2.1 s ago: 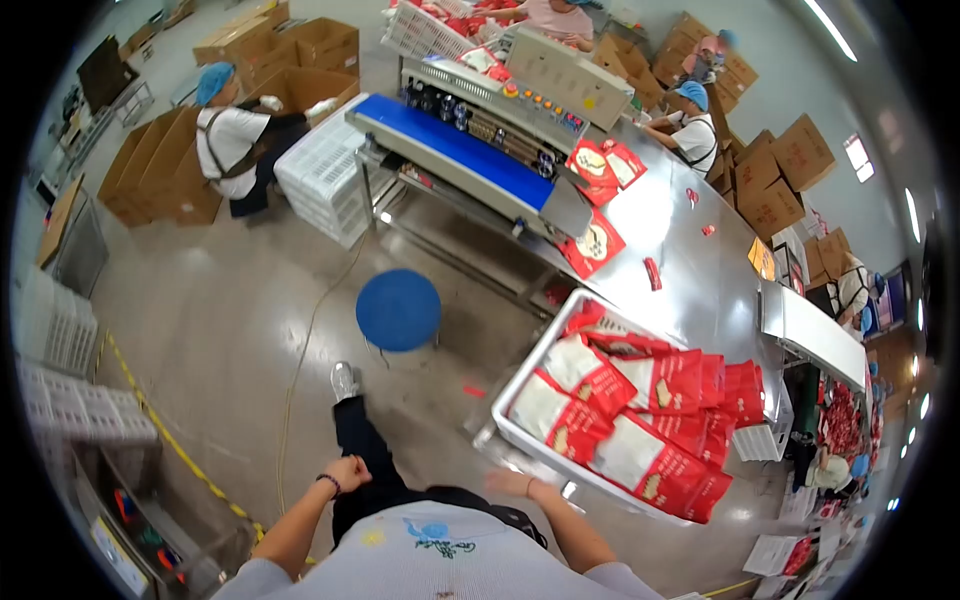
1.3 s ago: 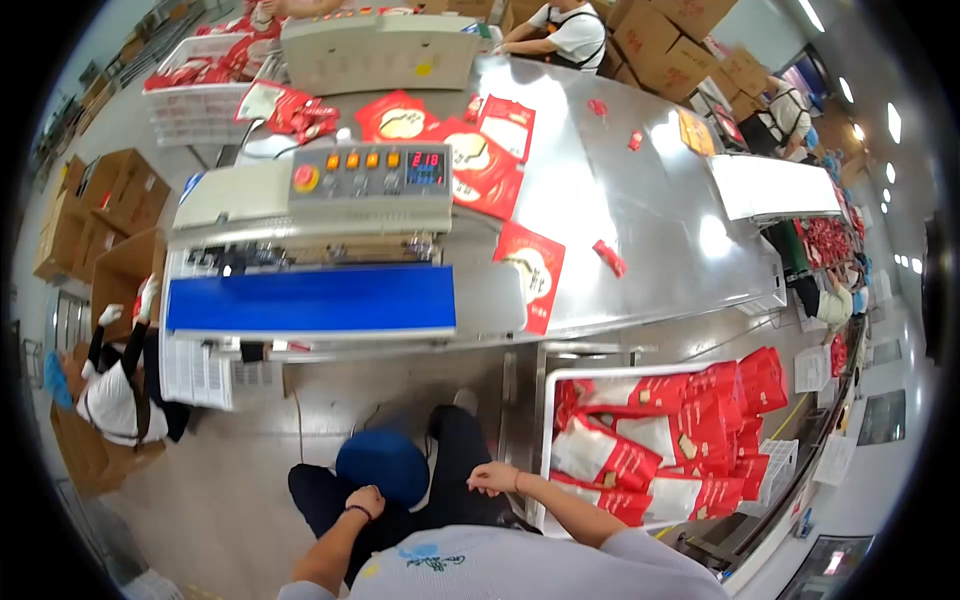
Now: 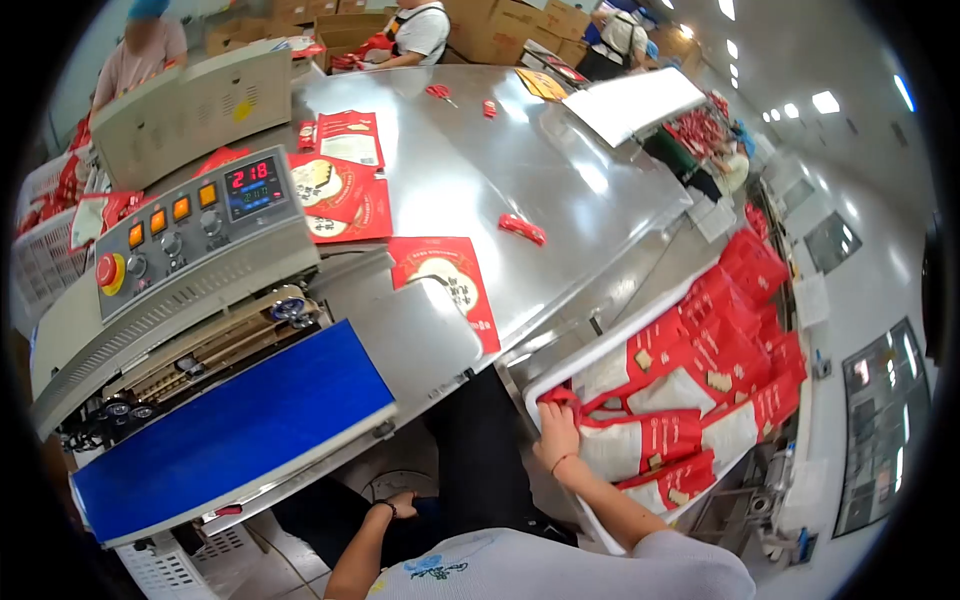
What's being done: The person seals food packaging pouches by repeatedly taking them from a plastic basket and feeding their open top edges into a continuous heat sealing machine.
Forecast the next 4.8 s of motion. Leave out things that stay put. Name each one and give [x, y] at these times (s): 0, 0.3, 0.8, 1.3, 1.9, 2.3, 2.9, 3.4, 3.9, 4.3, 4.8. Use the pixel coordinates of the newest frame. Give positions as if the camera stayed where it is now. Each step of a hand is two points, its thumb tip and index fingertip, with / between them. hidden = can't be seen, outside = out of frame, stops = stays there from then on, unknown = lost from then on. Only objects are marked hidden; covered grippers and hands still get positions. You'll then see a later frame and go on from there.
red and white snack pouch: [687, 384] [687, 384] [687, 384] [688, 381] [690, 443] [454, 470] [411, 357] [344, 395] [353, 466] stops
red and white snack pouch: [630, 364] [630, 364] [630, 364] [630, 364] [630, 364] [630, 364] [630, 364] [630, 364] [630, 364] [658, 360] [404, 374]
left hand: [418, 513]/[418, 496] [405, 486]/[402, 480] [415, 502]/[411, 491] [404, 514]/[409, 509] [515, 502]/[467, 430] [389, 469]/[385, 453] [322, 323]/[329, 328] [237, 378]/[239, 384] [456, 435]/[465, 429] [518, 429]/[494, 360] [336, 357]/[346, 368]
right hand: [541, 435]/[540, 405] [534, 428]/[534, 408] [708, 369]/[734, 349] [719, 370]/[733, 367] [720, 402]/[722, 390] [494, 428]/[491, 407] [446, 272]/[459, 277] [369, 305]/[377, 302] [687, 374]/[695, 374] [678, 390]/[698, 354] [453, 303]/[449, 295]

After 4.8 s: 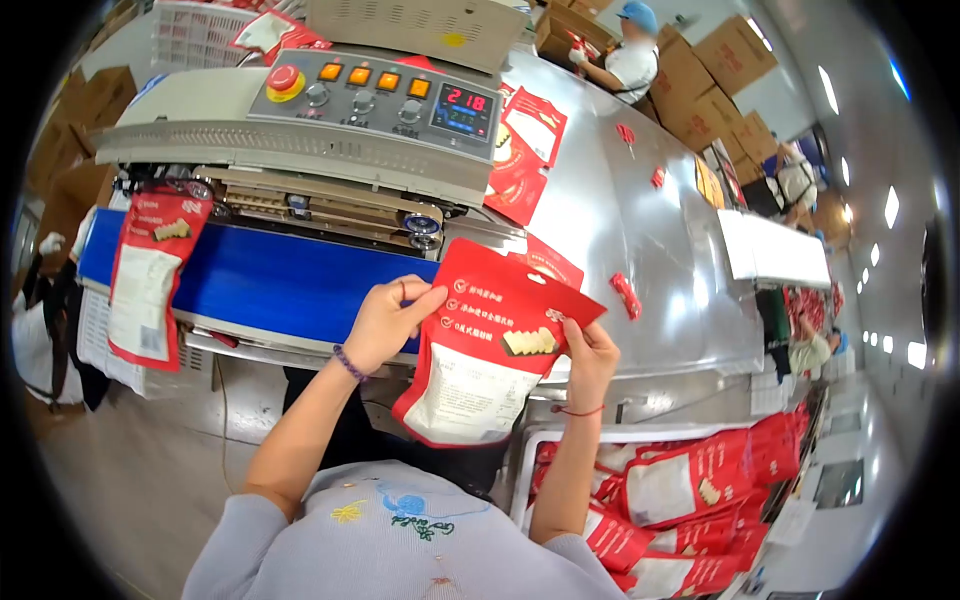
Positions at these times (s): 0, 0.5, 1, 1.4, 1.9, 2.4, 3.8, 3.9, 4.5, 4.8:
red and white snack pouch: [486, 348] [457, 330] [392, 325] [392, 325] [392, 325] [392, 325] hidden hidden hidden hidden
red and white snack pouch: [686, 480] [686, 480] [686, 480] [667, 476] [629, 443] [470, 326] [482, 400] stops
red and white snack pouch: hidden hidden hidden hidden hidden [661, 463] [676, 476] [672, 474] [589, 442] [467, 371]
left hand: [440, 291]/[440, 307] [405, 249]/[405, 270] [349, 341]/[361, 347] [484, 403]/[492, 405] [507, 444]/[534, 348] [428, 297]/[436, 297] [489, 416]/[499, 416] [485, 420]/[493, 421] [506, 410]/[525, 390] [432, 318]/[433, 323]
right hand: [567, 317]/[566, 309] [529, 268]/[548, 278] [637, 370]/[657, 365] [700, 499]/[707, 508] [649, 475]/[666, 469] [538, 333]/[534, 326] [710, 489]/[715, 495] [706, 478]/[713, 492] [594, 441]/[612, 427] [539, 377]/[540, 367]

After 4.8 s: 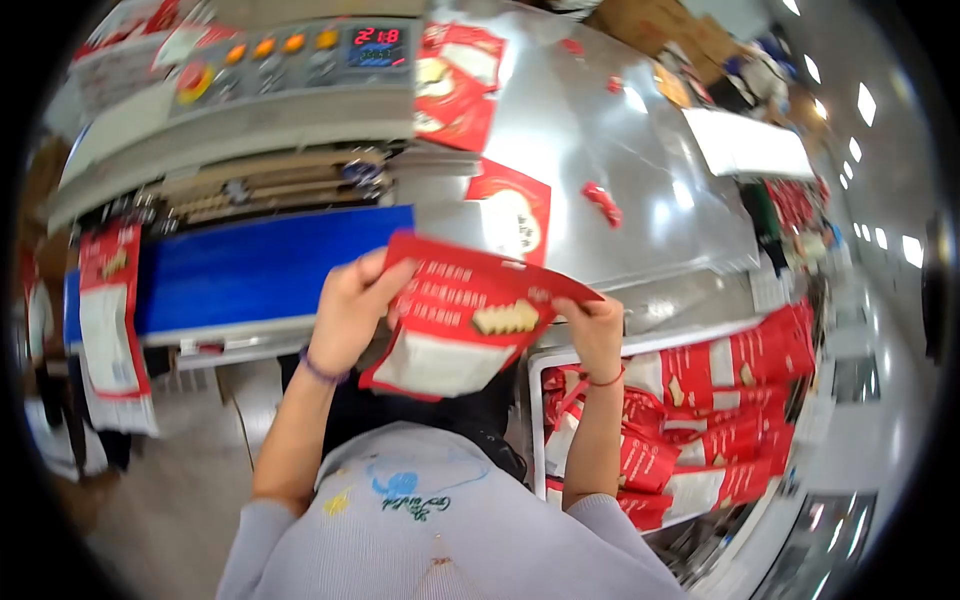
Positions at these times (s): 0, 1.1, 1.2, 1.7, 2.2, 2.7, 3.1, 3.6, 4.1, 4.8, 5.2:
red and white snack pouch: [468, 319] [391, 272] [391, 272] [391, 272] [391, 272] [391, 272] [391, 272] hidden hidden hidden hidden
red and white snack pouch: [742, 357] [742, 357] [742, 357] [756, 351] [617, 335] [445, 274] [421, 262] [370, 253] [58, 309] stops
red and white snack pouch: hidden hidden hidden hidden [750, 352] [750, 352] [750, 352] [750, 352] [764, 350] [805, 319] [490, 327]
left hand: [413, 268]/[417, 273] [313, 285]/[325, 304] [394, 325]/[407, 338] [522, 348]/[526, 354] [566, 372]/[581, 315] [402, 254]/[405, 262] [388, 201]/[394, 219] [268, 223]/[270, 217] [508, 305]/[512, 317] [520, 345]/[536, 295] [449, 360]/[451, 318]
right hand: [551, 301]/[550, 289] [488, 188]/[494, 195] [595, 209]/[604, 202] [770, 340]/[775, 341] [646, 360]/[652, 349] [532, 272]/[529, 257] [525, 220]/[539, 220] [441, 210]/[446, 206] [792, 348]/[808, 330] [818, 318]/[827, 324] [532, 353]/[577, 337]

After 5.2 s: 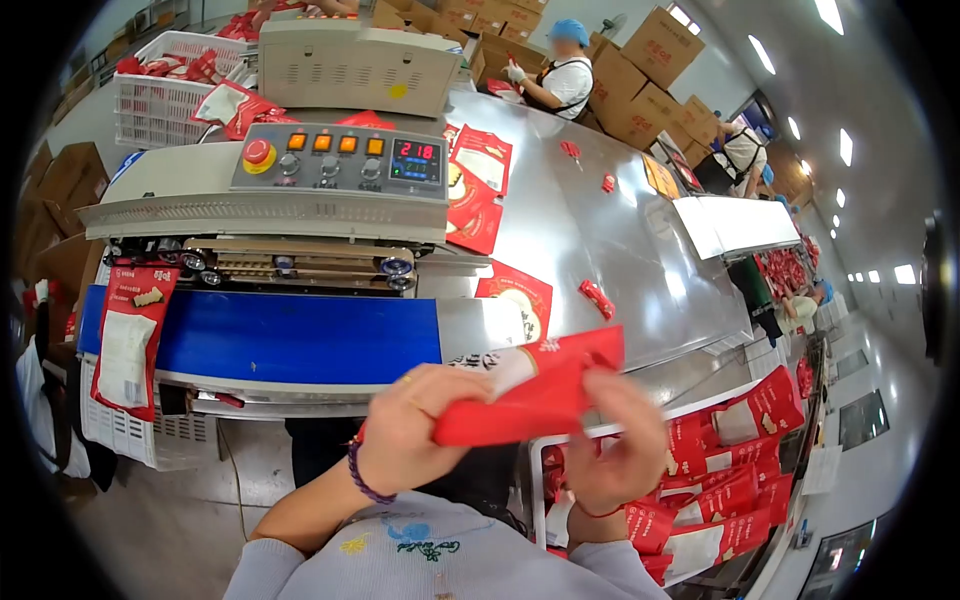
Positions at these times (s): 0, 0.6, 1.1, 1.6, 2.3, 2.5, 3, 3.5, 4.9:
red and white snack pouch: [518, 390] [489, 367] [472, 356] [394, 355] [159, 338] [159, 338] [159, 338] [159, 338] hidden
red and white snack pouch: [754, 412] [754, 412] [754, 412] [754, 412] [756, 413] [763, 394] [577, 385] [505, 353] [472, 379]
left hand: [479, 421]/[485, 386] [443, 341]/[449, 343] [418, 293]/[421, 305] [305, 300]/[308, 306] [546, 396]/[549, 405] [541, 398]/[546, 403] [541, 405]/[537, 360] [420, 319]/[430, 330] [414, 340]/[415, 327]
right hand: [549, 410]/[583, 393] [535, 356]/[531, 345] [533, 312]/[546, 311] [453, 305]/[465, 304] [786, 413]/[798, 411] [788, 388]/[790, 393] [627, 385]/[639, 387] [553, 338]/[550, 340] [582, 377]/[580, 373]

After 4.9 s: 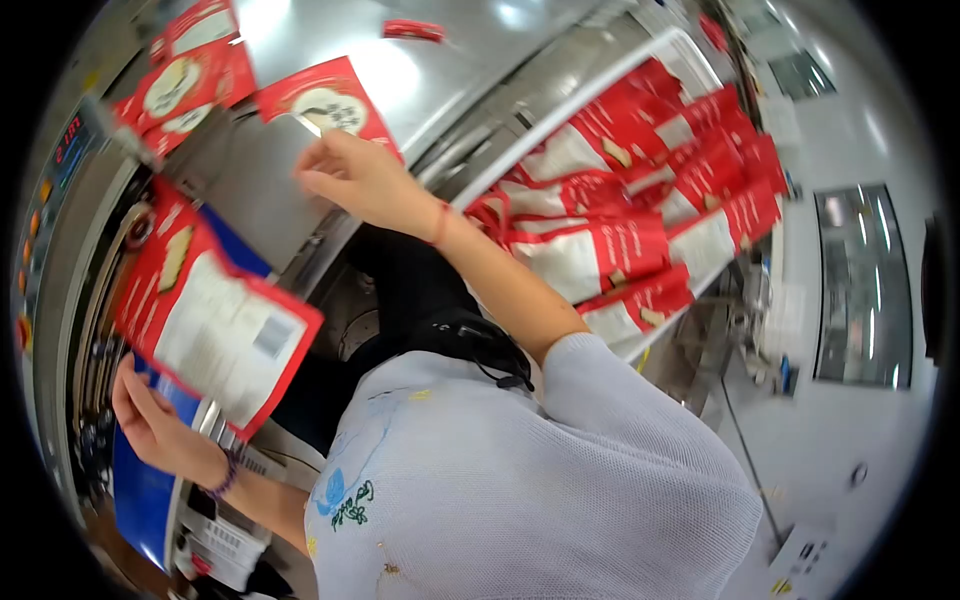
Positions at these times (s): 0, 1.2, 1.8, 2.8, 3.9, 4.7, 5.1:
red and white snack pouch: hidden [148, 403] [150, 305] [175, 286] [169, 507] stops
red and white snack pouch: [588, 255] [588, 255] [588, 255] [588, 255] [550, 309] [255, 301] [226, 243]
left hand: [127, 371]/[126, 351] [214, 347]/[205, 336] [173, 285]/[179, 283] [140, 291]/[152, 287] [455, 330]/[445, 247] [225, 321]/[226, 305] [173, 249]/[188, 255]
right hand: [309, 177]/[312, 170] [286, 286]/[285, 141] [264, 190]/[264, 179] [193, 174]/[217, 162] [554, 285]/[556, 282] [302, 260]/[294, 240] [279, 151]/[281, 154]

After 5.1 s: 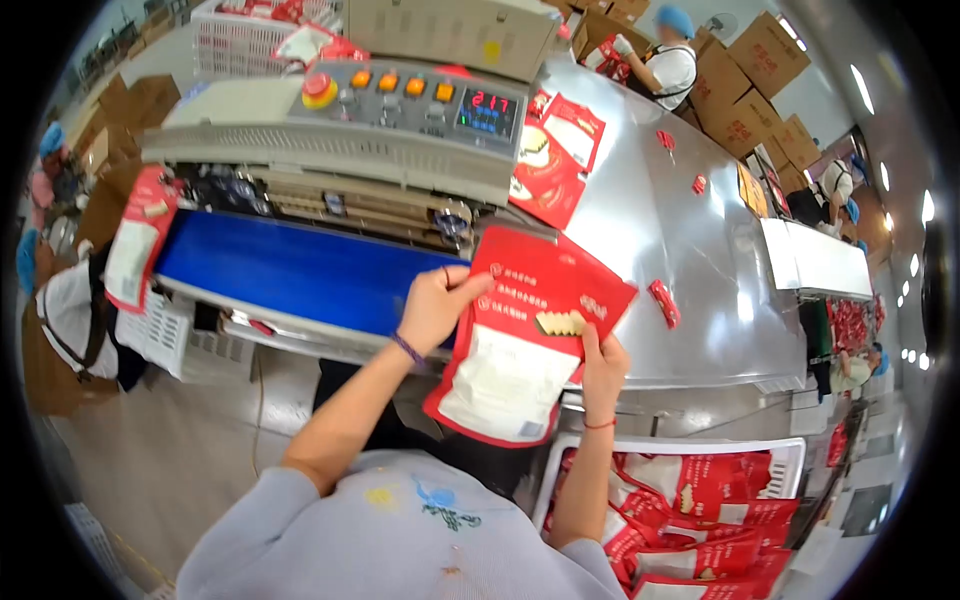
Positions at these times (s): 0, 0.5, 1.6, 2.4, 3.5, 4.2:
red and white snack pouch: [525, 336] [494, 324] [419, 399] [419, 399] hidden hidden
red and white snack pouch: hidden hidden [693, 592] [529, 407] [494, 324] [420, 339]
left hand: [487, 275]/[481, 287] [453, 246]/[456, 258] [543, 453]/[549, 459] [434, 470]/[464, 407] [442, 238]/[442, 247] [444, 321]/[446, 336]
right hand: [586, 325]/[581, 325] [571, 284]/[562, 283] [698, 599]/outside [526, 486]/[630, 419] [559, 266]/[565, 270] [647, 384]/[664, 376]

